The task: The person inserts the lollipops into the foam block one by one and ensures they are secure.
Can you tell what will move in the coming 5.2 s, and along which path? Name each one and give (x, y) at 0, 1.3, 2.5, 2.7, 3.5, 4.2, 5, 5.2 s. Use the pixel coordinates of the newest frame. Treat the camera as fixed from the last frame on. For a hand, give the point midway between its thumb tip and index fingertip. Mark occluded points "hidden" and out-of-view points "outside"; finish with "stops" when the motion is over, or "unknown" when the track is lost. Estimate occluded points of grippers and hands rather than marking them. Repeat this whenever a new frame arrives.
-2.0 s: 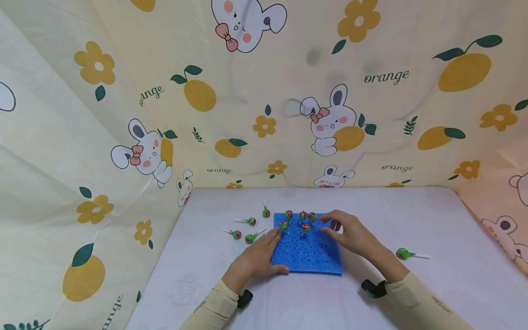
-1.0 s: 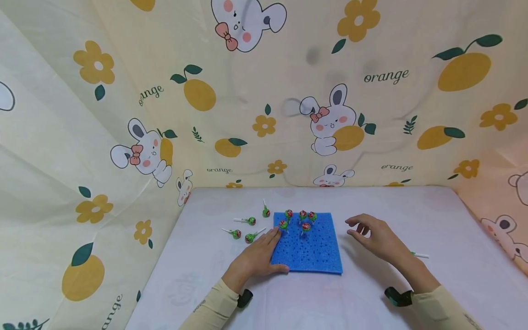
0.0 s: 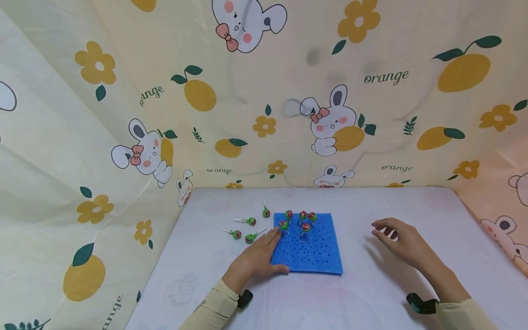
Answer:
green and red lollipop: hidden (403, 251) (401, 248) (397, 243) (381, 234) (367, 227) (343, 223) (336, 223)
right hand: (377, 231) (404, 250) (401, 250) (398, 246) (381, 234) (367, 230) (345, 226) (338, 226)

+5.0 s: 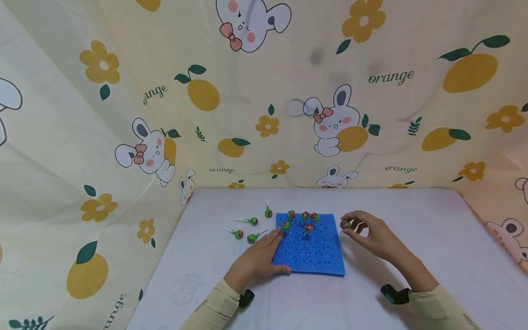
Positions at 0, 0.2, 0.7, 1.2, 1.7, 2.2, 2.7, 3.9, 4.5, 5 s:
green and red lollipop: (346, 224) (339, 224) (328, 225) (325, 226) (324, 227) (321, 227) stops
right hand: (348, 227) (341, 227) (331, 226) (328, 227) (326, 228) (323, 229) (322, 231) (322, 230) (326, 229) (333, 233)

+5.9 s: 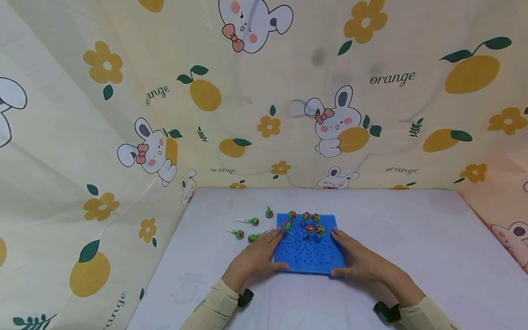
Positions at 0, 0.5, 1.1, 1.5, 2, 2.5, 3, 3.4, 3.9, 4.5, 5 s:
green and red lollipop: (252, 237) (252, 237) (252, 237) (252, 237) (253, 238) (254, 237) (254, 235) (260, 230) (262, 230) (272, 231) (277, 232)
left hand: (291, 249) (277, 241) (261, 235) (257, 239) (259, 242) (259, 240) (260, 237) (266, 232) (267, 230) (277, 230) (282, 231)

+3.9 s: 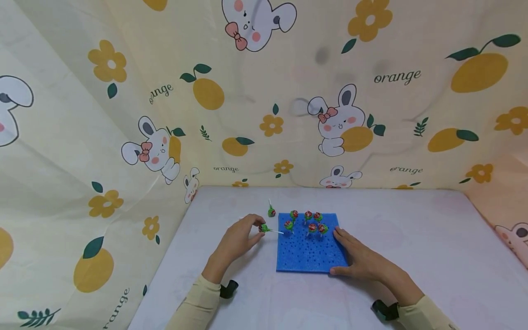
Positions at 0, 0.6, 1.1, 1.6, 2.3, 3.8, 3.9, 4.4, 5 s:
green and red lollipop: (264, 228) (274, 229) (280, 231) (283, 230) (285, 231) stops
left hand: (269, 229) (279, 229) (284, 230) (287, 230) (291, 232) (291, 231) (291, 231) (291, 232) (293, 235)

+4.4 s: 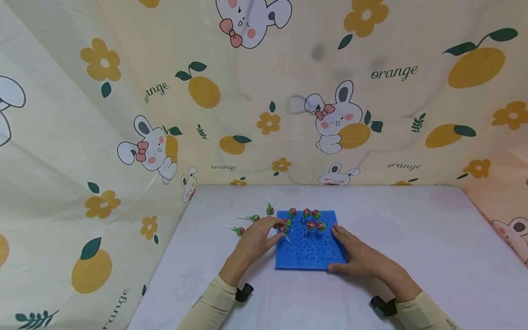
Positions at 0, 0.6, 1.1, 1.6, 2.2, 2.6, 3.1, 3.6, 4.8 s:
green and red lollipop: (282, 229) (285, 231) (287, 233) (288, 233) (289, 230) (290, 230) stops
left hand: (289, 230) (292, 233) (294, 234) (295, 234) (296, 232) (296, 232) (298, 234) (299, 235) (284, 227)

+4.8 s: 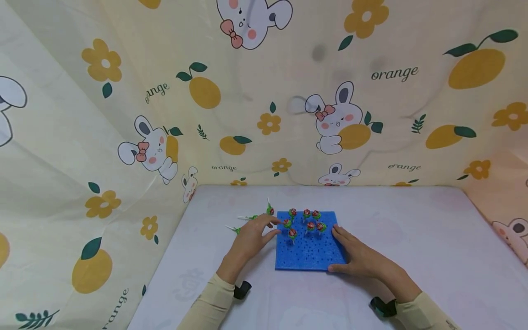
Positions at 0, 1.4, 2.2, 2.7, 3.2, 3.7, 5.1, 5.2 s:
green and red lollipop: (238, 230) (238, 230) (240, 229) (243, 227) (253, 224) (260, 217) (294, 220) (296, 219)
left hand: (284, 227) (248, 231) (249, 234) (253, 232) (261, 227) (268, 219) (301, 221) (303, 221)

